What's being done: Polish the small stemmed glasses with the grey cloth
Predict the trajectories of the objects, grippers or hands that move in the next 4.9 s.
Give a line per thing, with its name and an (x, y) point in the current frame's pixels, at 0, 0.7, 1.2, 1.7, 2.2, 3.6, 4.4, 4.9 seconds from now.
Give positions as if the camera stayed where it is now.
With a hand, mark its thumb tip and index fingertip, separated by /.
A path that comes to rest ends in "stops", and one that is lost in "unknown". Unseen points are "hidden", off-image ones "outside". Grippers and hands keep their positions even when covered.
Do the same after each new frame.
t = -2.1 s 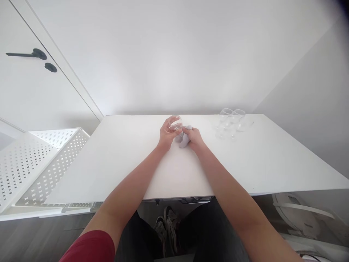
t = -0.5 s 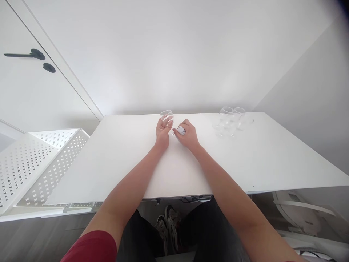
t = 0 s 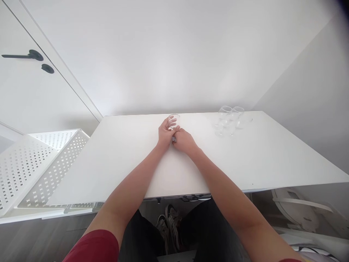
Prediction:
grey cloth: (174, 139) (197, 152) (242, 157) (242, 157) (215, 159) (186, 140) (185, 140) (197, 135)
small clear stemmed glass: (174, 124) (205, 133) (255, 138) (247, 134) (242, 132) stops
left hand: (180, 127)/(174, 117) (185, 130)/(186, 121) (183, 127)/(188, 131) (183, 126)/(186, 132) (187, 132)/(174, 139) (188, 130)/(174, 138) (184, 129)/(174, 140) (185, 128)/(176, 140)
right hand: (175, 141)/(170, 139) (199, 153)/(194, 148) (241, 157)/(237, 149) (237, 155)/(236, 142) (214, 156)/(219, 163) (184, 142)/(186, 144) (184, 142)/(190, 143) (191, 134)/(194, 139)

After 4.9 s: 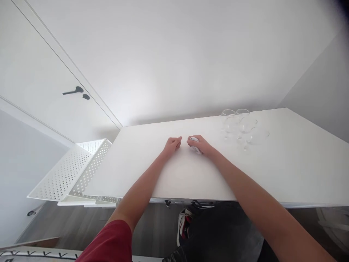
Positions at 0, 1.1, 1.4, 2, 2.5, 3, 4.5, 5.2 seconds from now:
grey cloth: (194, 143) (193, 140) (196, 142) (196, 142) (196, 142) (195, 142) (203, 165) (204, 164)
bunch of clear stemmed glasses: (237, 123) (237, 123) (237, 123) (237, 123) (237, 124) (235, 125) (128, 146) (124, 145)
left hand: (182, 137)/(175, 148) (188, 135)/(184, 141) (210, 124)/(210, 125) (229, 120)/(236, 107) (234, 121)/(247, 121) (227, 122)/(241, 124) (131, 146)/(129, 143) (164, 123)/(164, 123)
right hand: (187, 143)/(191, 146) (192, 138)/(195, 144) (193, 139)/(198, 143) (195, 139)/(200, 142) (194, 138)/(200, 142) (194, 138)/(199, 142) (191, 159)/(197, 165) (191, 157)/(198, 163)

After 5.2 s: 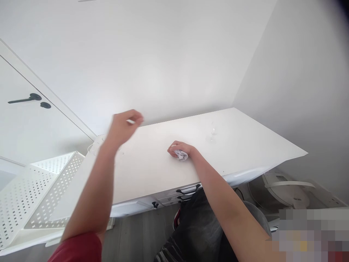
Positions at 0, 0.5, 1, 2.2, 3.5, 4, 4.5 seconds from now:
grey cloth: (181, 154) hidden hidden (172, 145) (171, 140) (173, 145) (170, 143)
small clear stemmed glass: (213, 130) (216, 128) (165, 129) (115, 157) stops
left hand: (143, 121)/(143, 121) (224, 132)/(219, 120) (176, 131)/(165, 116) (120, 157)/(109, 149) (162, 141)/(165, 145) (164, 141)/(165, 139) (157, 138)/(159, 139)

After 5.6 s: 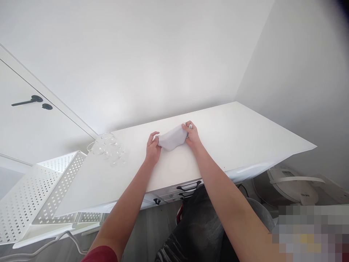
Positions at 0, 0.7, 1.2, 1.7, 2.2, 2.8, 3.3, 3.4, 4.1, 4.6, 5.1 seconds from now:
grey cloth: (173, 138) (165, 140) (167, 140) (167, 141) (168, 140) (167, 144) (163, 147) (165, 146) (187, 126) (186, 127) (179, 128)
small clear stemmed glass: (115, 155) (115, 155) (115, 155) (115, 155) (115, 155) (115, 155) (115, 155) (115, 155) (113, 154) (128, 149) (169, 129)
left hand: (159, 137)/(160, 135) (153, 138)/(153, 138) (152, 136)/(151, 138) (153, 142)/(152, 142) (164, 148)/(161, 146) (149, 153)/(156, 152) (143, 157)/(148, 153) (138, 161)/(139, 156) (124, 155)/(110, 158) (138, 144)/(126, 140) (173, 132)/(169, 125)
right hand: (183, 124)/(188, 128) (171, 138)/(178, 138) (178, 128)/(178, 128) (179, 126)/(185, 131) (178, 126)/(180, 129) (180, 129)/(187, 133) (169, 144)/(170, 139) (170, 143)/(172, 140) (189, 128)/(192, 123) (188, 128)/(189, 122) (182, 131)/(178, 127)

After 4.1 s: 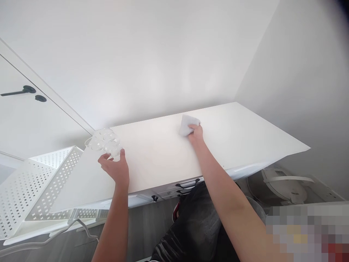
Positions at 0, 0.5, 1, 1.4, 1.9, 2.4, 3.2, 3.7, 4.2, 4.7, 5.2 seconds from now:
grey cloth: (188, 124) (187, 125) (180, 126) (180, 126) (180, 130) (179, 131) (180, 131) (180, 130) (179, 130) (178, 128) (181, 125)
small clear stemmed glass: (113, 151) (130, 145) (170, 127) (172, 127) (176, 131) (174, 131) (175, 131) (175, 130) (175, 130) (174, 129) (174, 126)
left hand: (124, 151)/(110, 155) (140, 141)/(127, 137) (174, 130)/(170, 122) (173, 132)/(171, 124) (177, 136)/(175, 128) (162, 123)/(161, 131) (164, 123)/(163, 130) (163, 123)/(163, 130) (162, 123)/(162, 131) (161, 122)/(162, 130) (164, 124)/(164, 130)
right hand: (190, 126)/(193, 121) (189, 127)/(190, 121) (183, 129)/(179, 125) (181, 129)/(179, 125) (179, 135)/(177, 118) (177, 135)/(179, 118) (180, 128)/(180, 118) (179, 129)/(179, 120) (178, 129)/(178, 121) stops

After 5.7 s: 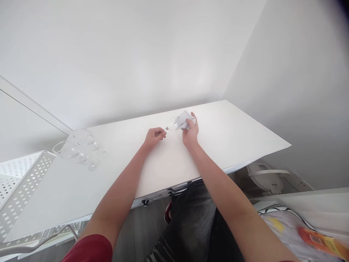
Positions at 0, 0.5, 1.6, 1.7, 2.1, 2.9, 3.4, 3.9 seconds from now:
grey cloth: (184, 121) (176, 125) (175, 131) (174, 129) (178, 128) (178, 130) (172, 130) (174, 129)
small clear stemmed glass: (174, 124) (166, 120) (174, 130) (175, 129) (179, 128) (179, 128) (175, 129) (179, 124)
left hand: (166, 132)/(165, 136) (162, 130)/(161, 134) (168, 137)/(161, 142) (169, 136)/(163, 141) (171, 138)/(165, 143) (171, 137)/(167, 142) (171, 137)/(170, 139) (165, 130)/(168, 128)
right hand: (188, 119)/(191, 115) (183, 119)/(179, 122) (179, 132)/(175, 122) (177, 129)/(176, 120) (181, 123)/(183, 124) (181, 122)/(180, 124) (174, 129)/(174, 119) (175, 123)/(176, 121)

